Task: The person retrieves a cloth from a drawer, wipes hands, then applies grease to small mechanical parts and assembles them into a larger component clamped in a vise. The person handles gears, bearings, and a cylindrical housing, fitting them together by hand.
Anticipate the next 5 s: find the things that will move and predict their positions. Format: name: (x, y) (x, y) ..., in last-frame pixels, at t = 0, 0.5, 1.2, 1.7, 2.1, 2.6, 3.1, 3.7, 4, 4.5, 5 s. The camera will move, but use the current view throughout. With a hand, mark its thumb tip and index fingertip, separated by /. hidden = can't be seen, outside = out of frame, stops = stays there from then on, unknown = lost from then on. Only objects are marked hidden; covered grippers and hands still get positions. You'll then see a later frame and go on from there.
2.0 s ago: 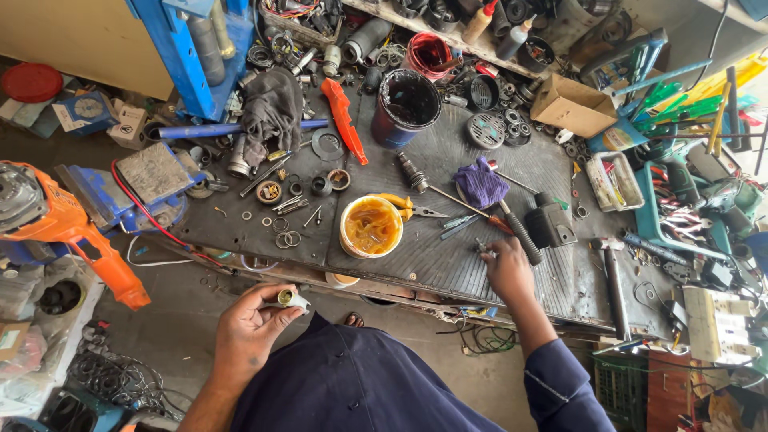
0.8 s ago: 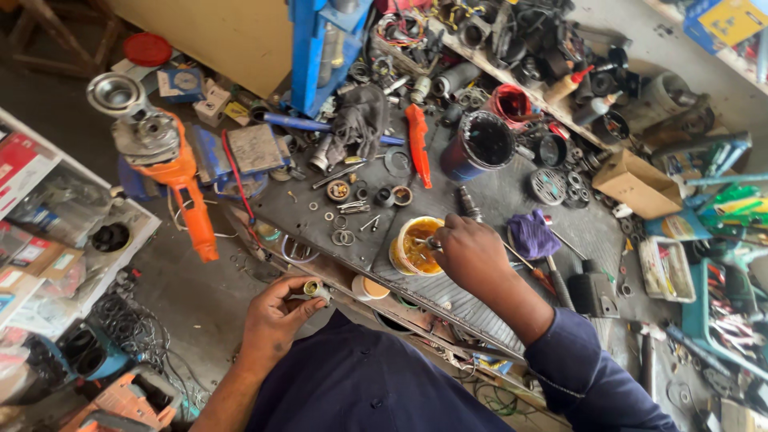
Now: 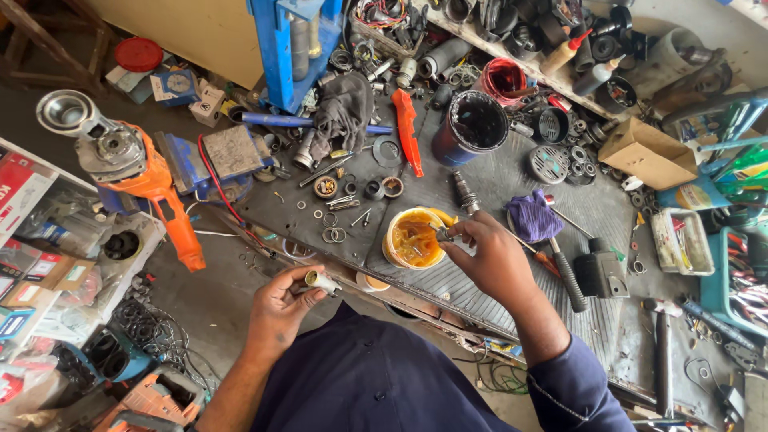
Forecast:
hollow silver metal piston: (322, 282) (329, 278) (323, 279) (308, 281) (234, 295) (96, 215) (58, 113) (79, 131) (85, 133) (85, 134) (80, 128)
steel wobble bearing with pin: (445, 235) (445, 247) (451, 245) (448, 232) (426, 237) (368, 248) (199, 188) (147, 172) (135, 165) (133, 167) (138, 174)
left hand: (325, 291)/(323, 266) (332, 289)/(331, 266) (326, 288)/(325, 265) (309, 290)/(309, 266) (233, 308)/(236, 281) (98, 231)/(91, 193) (62, 131)/(60, 91) (82, 155)/(91, 112) (88, 157)/(94, 117) (86, 154)/(96, 117) (84, 144)/(90, 112)
right hand: (444, 249)/(453, 235) (453, 255)/(447, 252) (467, 245)/(450, 248) (464, 236)/(448, 230) (442, 246)/(429, 239) (380, 252)/(377, 246) (194, 210)/(204, 189) (139, 200)/(144, 171) (122, 190)/(131, 165) (127, 191)/(130, 166) (130, 197)/(134, 173)

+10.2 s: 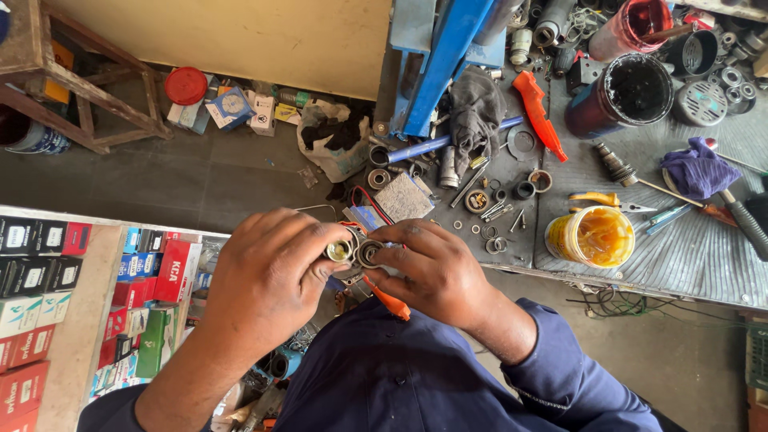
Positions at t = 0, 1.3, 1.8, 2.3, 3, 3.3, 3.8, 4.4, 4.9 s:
hollow silver metal piston: (340, 250) (315, 269) (353, 288) (317, 248) (328, 246) (329, 247) (328, 245) (334, 250) (319, 251)
steel wobble bearing with pin: (371, 253) (385, 286) (386, 297) (409, 266) (371, 258) (368, 258) (369, 255) (397, 264) (640, 246)
left hand: (334, 263)/(337, 234) (317, 287)/(315, 246) (355, 304)/(355, 263) (322, 266)/(315, 227) (333, 262)/(329, 225) (333, 265)/(330, 228) (332, 264)/(332, 227) (329, 270)/(335, 232) (317, 267)/(326, 231)
right hand: (372, 276)/(376, 259) (379, 306)/(393, 290) (383, 323)/(387, 300) (405, 285)/(415, 269) (372, 280)/(377, 261) (368, 280)/(374, 261) (368, 277)/(377, 259) (398, 286)/(401, 267) (622, 251)/(636, 239)

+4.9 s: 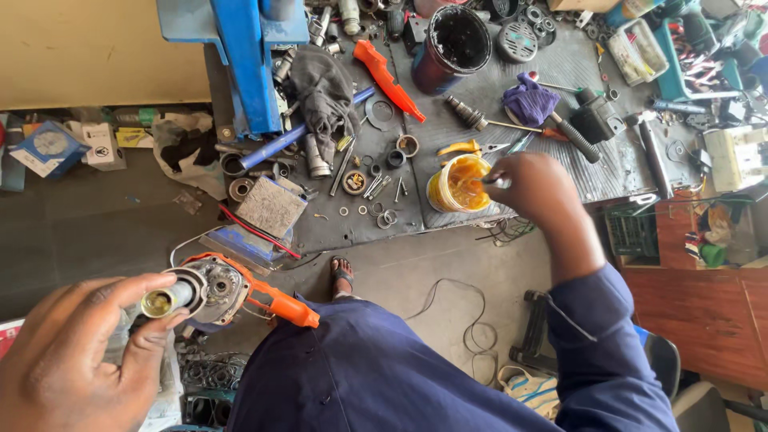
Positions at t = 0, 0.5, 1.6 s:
steel wobble bearing with pin: (497, 181) (463, 175) (385, 237)
right hand: (485, 190)/(492, 175) (469, 183)/(469, 177) (386, 256)/(394, 235)

